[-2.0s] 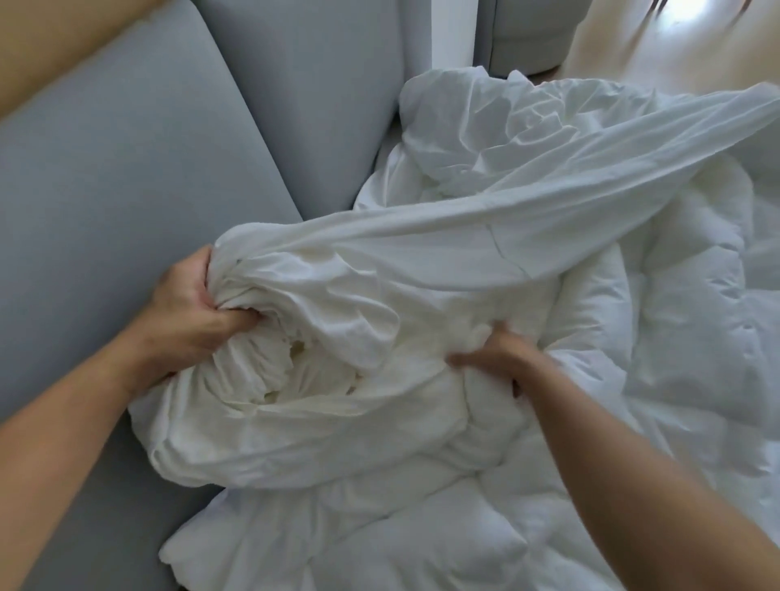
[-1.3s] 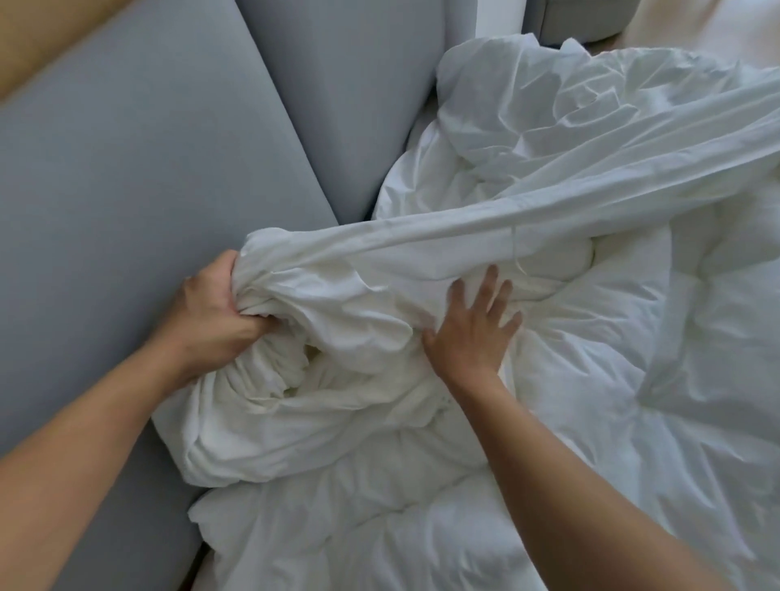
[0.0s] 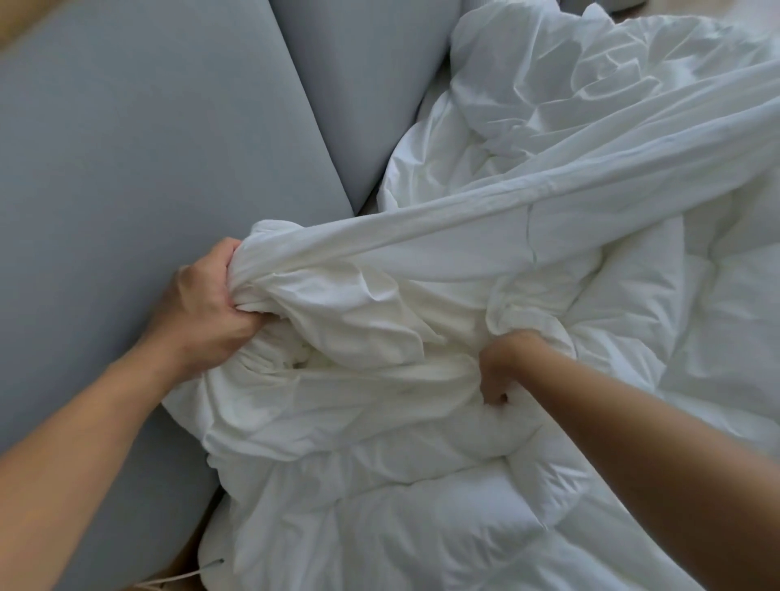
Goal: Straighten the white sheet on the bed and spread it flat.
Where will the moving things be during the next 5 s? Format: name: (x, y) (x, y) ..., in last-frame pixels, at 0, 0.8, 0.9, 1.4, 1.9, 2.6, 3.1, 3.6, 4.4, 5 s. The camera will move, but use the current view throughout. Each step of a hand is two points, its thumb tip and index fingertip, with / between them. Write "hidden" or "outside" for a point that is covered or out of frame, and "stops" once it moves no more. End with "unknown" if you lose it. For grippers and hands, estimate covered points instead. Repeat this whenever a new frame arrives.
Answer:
white sheet (duvet cover): (475, 225) (482, 229) (480, 228) (475, 223) (469, 230) (454, 236) (466, 237) (458, 233) (467, 245) (443, 258)
white quilted duvet: (634, 366) (662, 392) (659, 389) (620, 423) (627, 382) (628, 407) (636, 424) (638, 435) (613, 426) (589, 443)
left hand: (285, 312)/(265, 262) (286, 295)/(264, 246) (288, 295)/(265, 247) (299, 296)/(271, 247) (290, 315)/(276, 269) (290, 350)/(301, 303) (299, 349)/(287, 296) (295, 326)/(268, 283) (285, 352)/(270, 331) (303, 379)/(300, 340)
right hand: (495, 401)/(503, 386) (487, 455)/(500, 374) (489, 455)/(507, 380) (543, 292)/(495, 277) (458, 301)/(463, 298) (403, 432)/(422, 392) (373, 456)/(420, 400) (393, 490)/(419, 411) (344, 294)/(325, 278) (325, 386)/(338, 414)

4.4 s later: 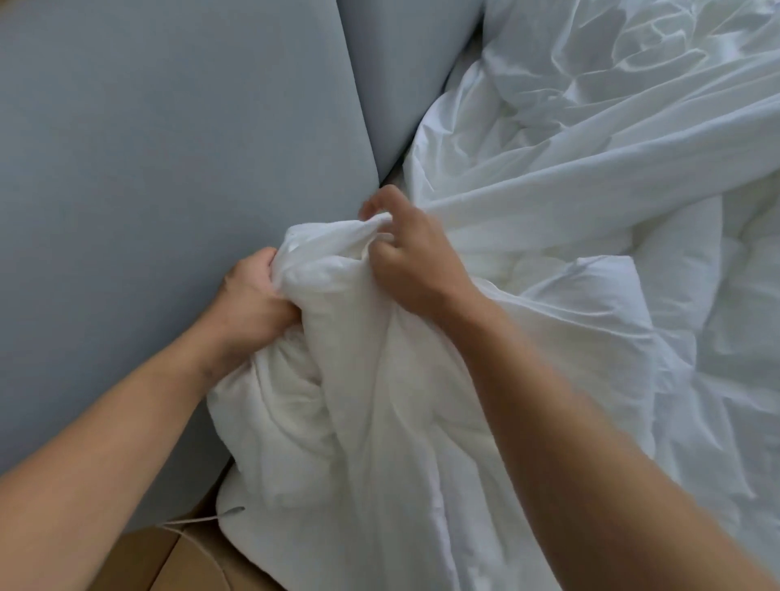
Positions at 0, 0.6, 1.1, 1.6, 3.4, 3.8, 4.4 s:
white sheet (duvet cover): (512, 201) (488, 213) (469, 220) (472, 221) hidden hidden (460, 281)
white quilted duvet: (658, 378) (632, 393) (615, 400) (617, 401) hidden hidden (751, 531)
left hand: (325, 299)/(306, 281) (341, 327)/(335, 293) (350, 317)/(350, 296) (346, 324)/(347, 293) unknown
right hand: (386, 244)/(368, 227) (362, 335)/(373, 364) (355, 327)/(343, 325) (359, 336)/(359, 315) unknown

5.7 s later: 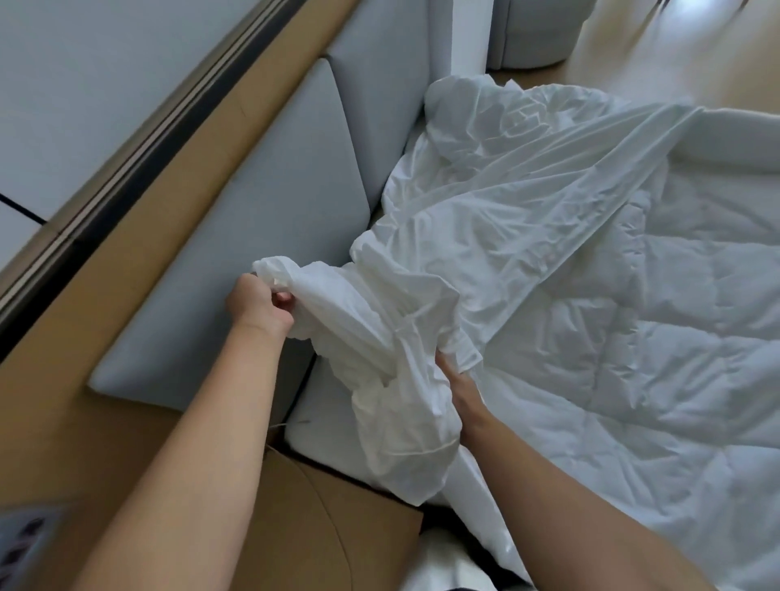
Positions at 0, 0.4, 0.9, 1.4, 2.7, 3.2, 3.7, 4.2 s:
white sheet (duvet cover): (457, 238) (461, 242) (432, 247) (393, 246) (421, 230) (423, 239) (421, 240) (436, 238)
white quilted duvet: (646, 341) (658, 347) (622, 326) (568, 290) (585, 234) (561, 288) (572, 274) (575, 298)
left hand: (266, 292)/(266, 278) (237, 286)/(228, 270) (239, 297)/(256, 299) (226, 334)/(243, 337) (205, 399)/(219, 391) (225, 335)/(239, 349) (197, 367)/(209, 357) (255, 260)/(265, 285)
right hand: (436, 341)/(424, 355) (473, 376)/(471, 395) (464, 269)/(468, 279) (437, 192)/(427, 215) (508, 195)/(510, 200) (341, 305)/(359, 318) (455, 256)/(469, 276) (384, 376)/(402, 345)

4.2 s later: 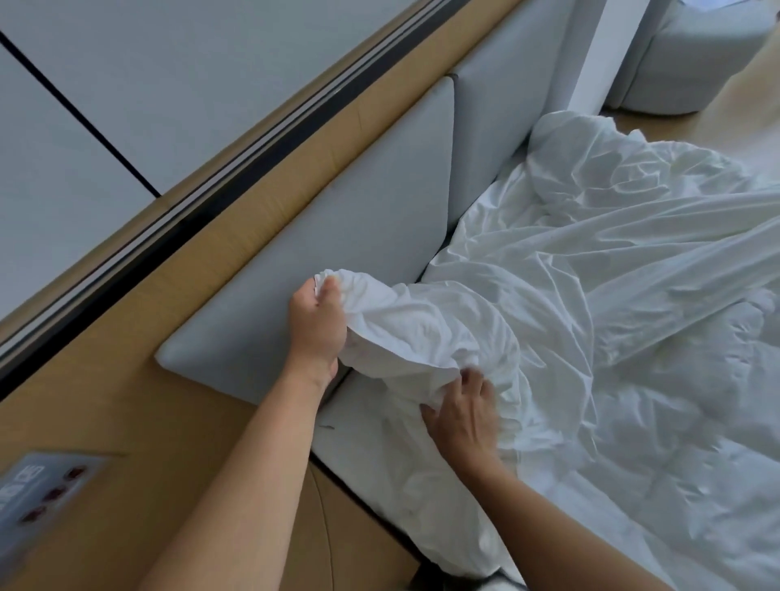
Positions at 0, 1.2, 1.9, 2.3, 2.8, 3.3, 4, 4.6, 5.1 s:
white sheet (duvet cover): (524, 299) (569, 308) (586, 300) (586, 311) (631, 303) (696, 305) (722, 321) (722, 327) (717, 334)
white quilted duvet: (689, 433) outside outside outside outside outside outside outside outside
left hand: (335, 278)/(337, 303) (379, 225)/(387, 232) (384, 251)/(376, 274) (489, 269)/(471, 261) (471, 317)/(466, 316) (543, 296)/(554, 275) (586, 305)/(578, 229) (591, 322)/(604, 253) (573, 294)/(562, 249)
right hand: (424, 419)/(451, 392) (430, 385)/(474, 388) (444, 292)/(452, 293) (444, 332)/(435, 357) (518, 339)/(511, 373) (579, 349)/(558, 379) (592, 357)/(568, 373) (605, 372)/(582, 385) (625, 359)/(581, 391)

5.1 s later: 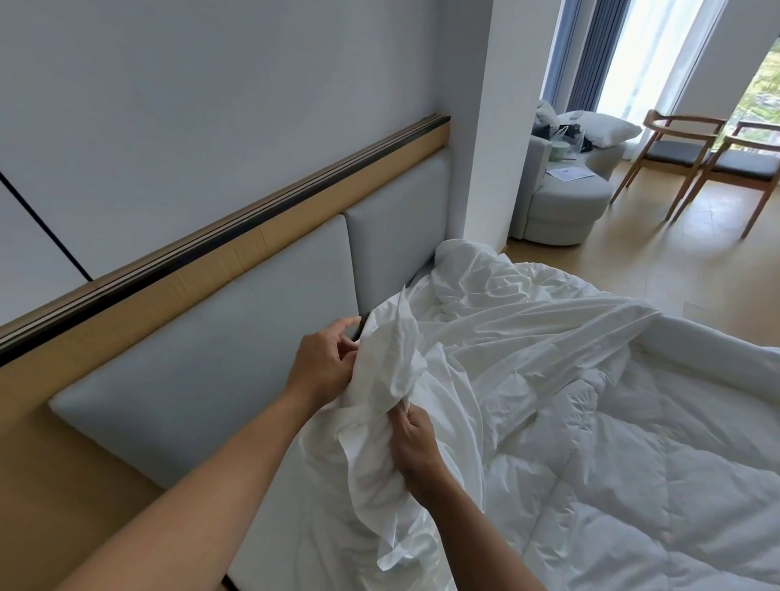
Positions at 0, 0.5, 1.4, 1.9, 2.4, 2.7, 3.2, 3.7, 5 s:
white sheet (duvet cover): (451, 372) (451, 367) (451, 369) (450, 372) (436, 371) (426, 370) (405, 360) (407, 367) (404, 396)
white quilted duvet: (646, 469) (646, 468) (630, 466) (625, 467) (620, 476) (606, 470) (585, 469) (581, 494) outside
left hand: (364, 347)/(360, 319) (334, 387)/(339, 387) (357, 390)/(370, 375) (370, 392)/(369, 376) (337, 375)/(329, 377) (320, 369)/(317, 374) (289, 353)/(291, 356) (309, 401)/(323, 389) (343, 450)/(343, 435)
right hand: (394, 390)/(369, 417) (406, 382)/(381, 411) (403, 382)/(375, 404) (374, 397)/(352, 404) (405, 382)/(395, 428) (392, 383)/(375, 416) (340, 422)/(354, 415) (309, 430)/(357, 407) (408, 505)/(395, 505)

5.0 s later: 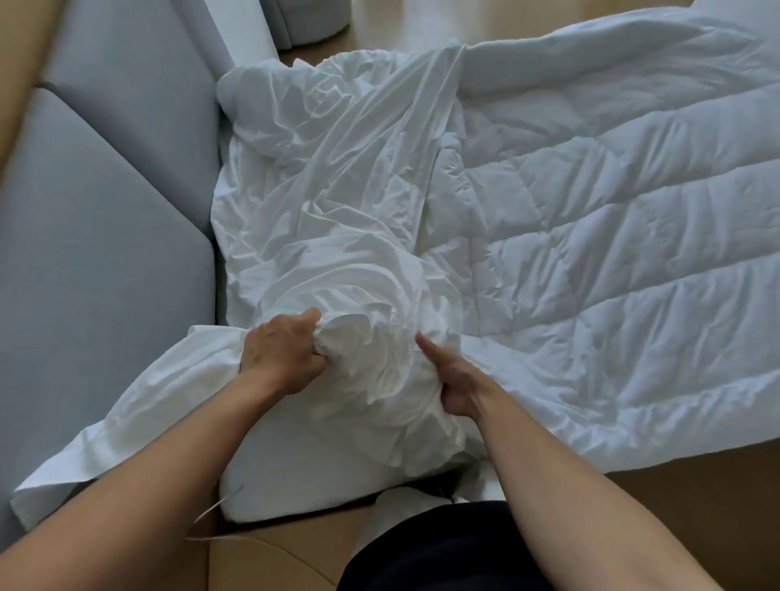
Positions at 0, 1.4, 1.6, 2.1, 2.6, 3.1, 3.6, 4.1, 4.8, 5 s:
white sheet (duvet cover): (335, 256) (353, 243) (352, 242) (354, 245) (379, 241) (429, 233) (442, 235) (425, 223) (422, 212) (435, 214)
white quilted duvet: (622, 256) (602, 212) (592, 218) (630, 216) (675, 221) (725, 201) (748, 192) (749, 175) (739, 175) (756, 180)
left hand: (318, 348)/(307, 336) (247, 343)/(235, 355) (260, 346)/(251, 348) (378, 363)/(384, 344) (385, 371)/(390, 359) (483, 334)/(485, 330) (463, 347)/(467, 340) (439, 352)/(456, 328) (511, 345)/(525, 321) (504, 364)/(527, 345)
right hand: (408, 337)/(393, 348) (501, 282)/(541, 295) (368, 370)/(389, 322) (405, 344)/(405, 342) (483, 355)/(480, 342) (505, 370)/(522, 328) (607, 331)/(590, 321) (561, 361)/(570, 301) (549, 330)/(554, 326) (542, 334)/(552, 327)

